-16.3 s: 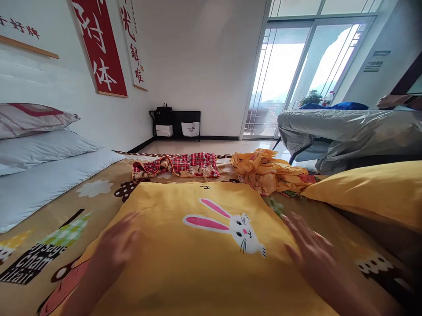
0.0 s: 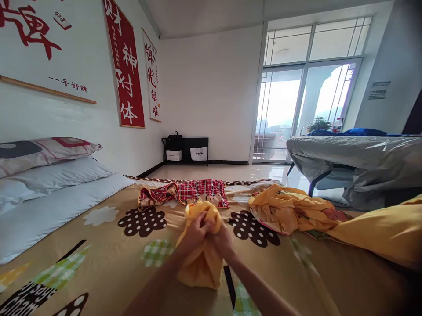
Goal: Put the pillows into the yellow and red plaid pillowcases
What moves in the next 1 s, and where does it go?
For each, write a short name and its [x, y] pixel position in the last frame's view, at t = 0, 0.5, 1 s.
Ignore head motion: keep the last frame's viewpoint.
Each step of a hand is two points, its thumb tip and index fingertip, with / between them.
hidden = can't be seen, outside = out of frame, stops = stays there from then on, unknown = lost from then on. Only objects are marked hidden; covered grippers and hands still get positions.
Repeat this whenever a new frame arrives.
yellow pillowcase: [200, 248] [243, 224] [280, 203]
red plaid pillowcase: [185, 192] [188, 196] [191, 199]

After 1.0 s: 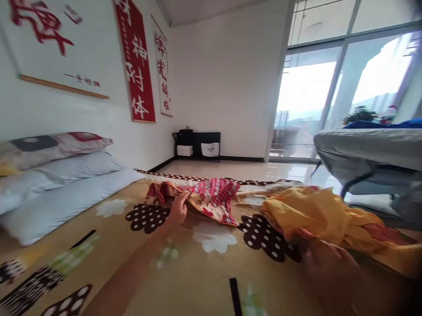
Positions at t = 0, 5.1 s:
red plaid pillowcase: [196, 198] [232, 201]

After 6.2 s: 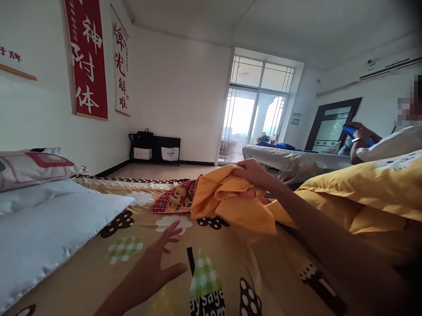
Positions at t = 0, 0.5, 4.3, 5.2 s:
yellow pillowcase: [231, 200] [182, 265] [174, 247] [190, 238]
red plaid pillowcase: [177, 198] [177, 198] [177, 198] [197, 186]
left hand: [181, 266]/[181, 223] [176, 194]/[173, 209] [113, 219]/[115, 219] [173, 225]/[175, 219]
right hand: [231, 172]/[235, 176] [199, 193]/[184, 182] unknown

